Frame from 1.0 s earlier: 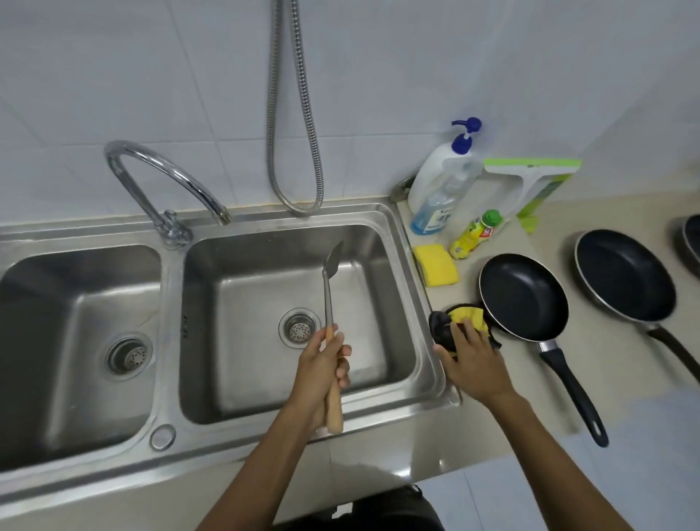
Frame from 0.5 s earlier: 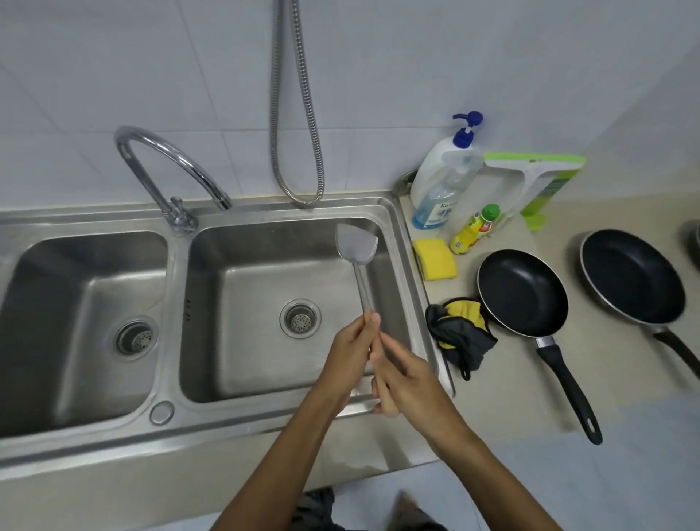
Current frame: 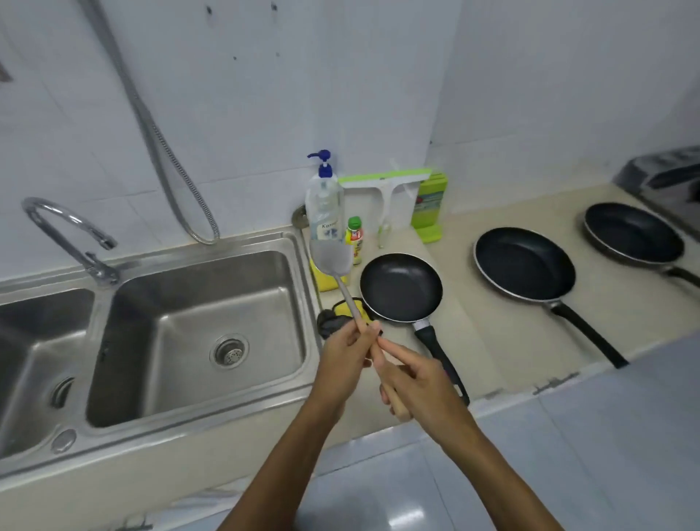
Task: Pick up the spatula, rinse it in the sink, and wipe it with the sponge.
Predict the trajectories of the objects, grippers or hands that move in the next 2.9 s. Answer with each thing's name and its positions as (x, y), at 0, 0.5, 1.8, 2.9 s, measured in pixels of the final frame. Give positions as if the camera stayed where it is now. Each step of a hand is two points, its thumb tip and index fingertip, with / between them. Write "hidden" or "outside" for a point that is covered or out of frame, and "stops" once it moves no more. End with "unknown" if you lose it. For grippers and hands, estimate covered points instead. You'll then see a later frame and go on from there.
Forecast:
metal spatula with wooden handle: (357, 316) (630, 325) outside (671, 236)
left hand: (378, 323)/(381, 339) (646, 339)/(590, 300) outside (674, 248)/(652, 242)
right hand: (376, 351)/(369, 336) (676, 380)/(673, 365) outside outside

